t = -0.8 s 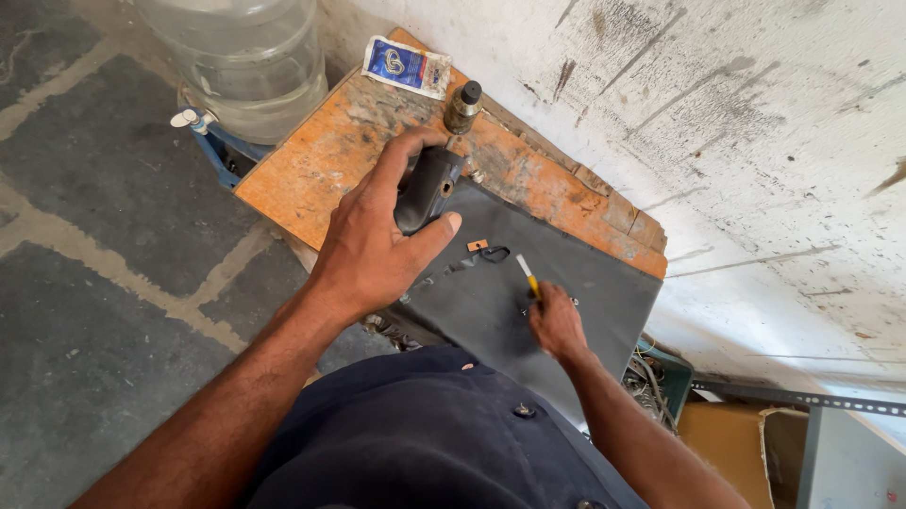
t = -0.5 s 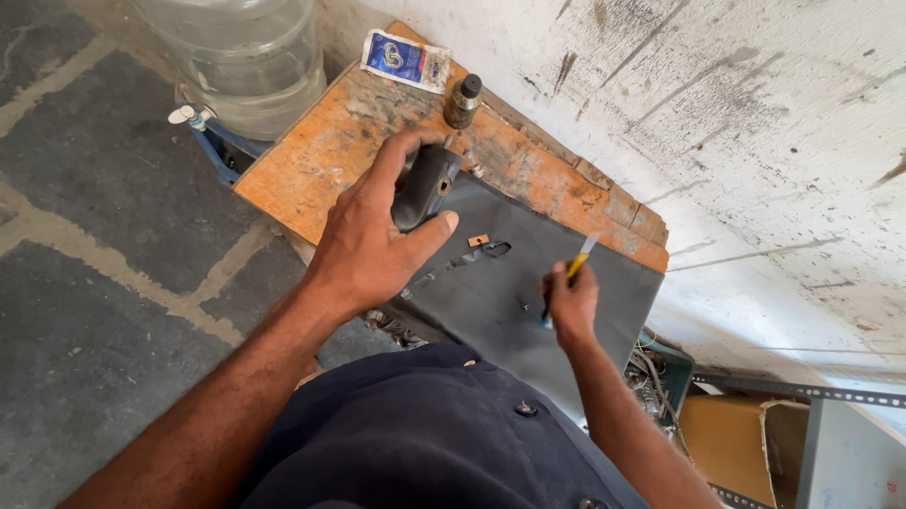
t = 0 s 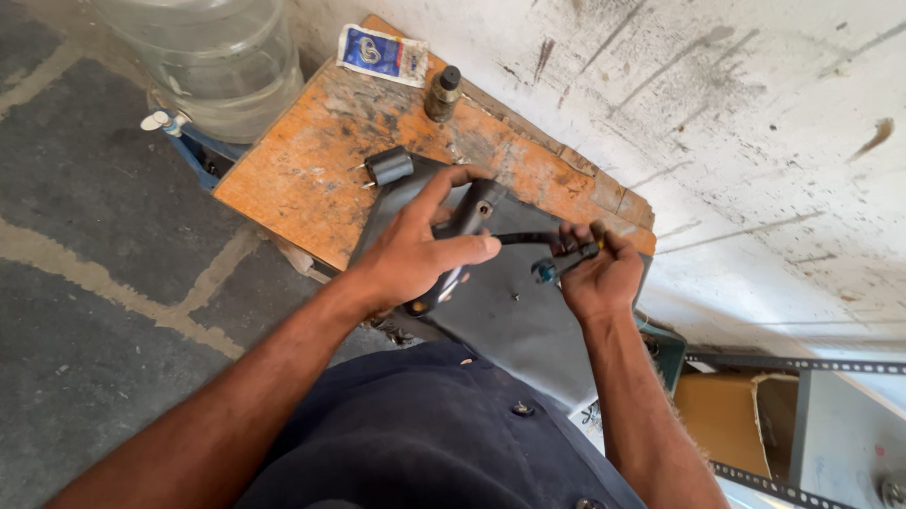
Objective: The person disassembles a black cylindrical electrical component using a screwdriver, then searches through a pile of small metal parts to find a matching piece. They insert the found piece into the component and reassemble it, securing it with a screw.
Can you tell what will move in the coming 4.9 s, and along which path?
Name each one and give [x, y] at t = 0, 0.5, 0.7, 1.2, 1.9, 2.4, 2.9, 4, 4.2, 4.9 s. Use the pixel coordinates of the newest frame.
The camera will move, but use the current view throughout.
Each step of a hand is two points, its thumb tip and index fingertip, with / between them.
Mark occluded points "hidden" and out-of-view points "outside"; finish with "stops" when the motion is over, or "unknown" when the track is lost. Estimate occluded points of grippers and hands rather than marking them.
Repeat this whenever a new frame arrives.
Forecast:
black plastic component housing: [459, 243] [512, 247] [514, 244] [488, 207] [484, 222] [446, 207] [446, 208] [420, 223] [424, 226] [508, 171]
yellow and blue screwdriver: [578, 254] [629, 241] [648, 247] [673, 298] [644, 269] [587, 317] [570, 340] [534, 303] stops
curved black strip: [527, 238] [588, 239] [590, 247] [537, 248] [597, 244] [618, 295] [594, 304] [572, 331] stops
metal plug pin: hidden [572, 290] [572, 290] [572, 290] [572, 290] [572, 290] [572, 290] [603, 236] [609, 226] hidden
left hand: [493, 247]/[487, 177] [547, 222]/[547, 191] [546, 215]/[547, 188] [515, 174]/[509, 156] [521, 203]/[505, 160] [481, 192]/[464, 148] [481, 194]/[466, 145] [455, 206]/[435, 156] [459, 209]/[440, 160] [539, 215]/[544, 98]
right hand: [611, 232]/[595, 226] [638, 209]/[625, 214] [636, 217]/[622, 220] [683, 258]/[672, 272] [534, 254]/[537, 246] [563, 319]/[563, 313] [526, 334]/[538, 324] [552, 267]/[555, 260] [613, 228]/[607, 220] [645, 168]/[653, 160]

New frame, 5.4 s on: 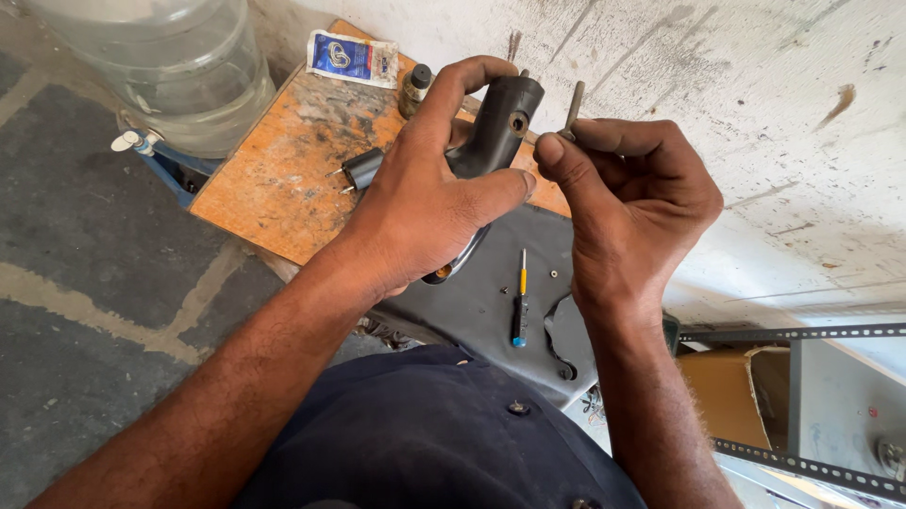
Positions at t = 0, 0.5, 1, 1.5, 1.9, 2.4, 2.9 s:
black plastic component housing: [488, 156] [506, 139] [519, 136] [519, 137] [518, 138] [479, 167] [448, 189]
metal plug pin: [573, 109] [572, 100] [591, 88] [594, 87] [601, 94] hidden hidden
left hand: [522, 183]/[504, 68] [516, 190]/[526, 62] [522, 188]/[541, 53] [521, 188]/[539, 63] [522, 185]/[539, 59] [489, 216]/[486, 106] [466, 237]/[455, 133]
right hand: [556, 140]/[580, 136] [553, 141]/[571, 129] [565, 145]/[574, 140] [559, 148]/[565, 141] [558, 143]/[566, 140] [558, 220]/[567, 221] [545, 284]/[549, 275]

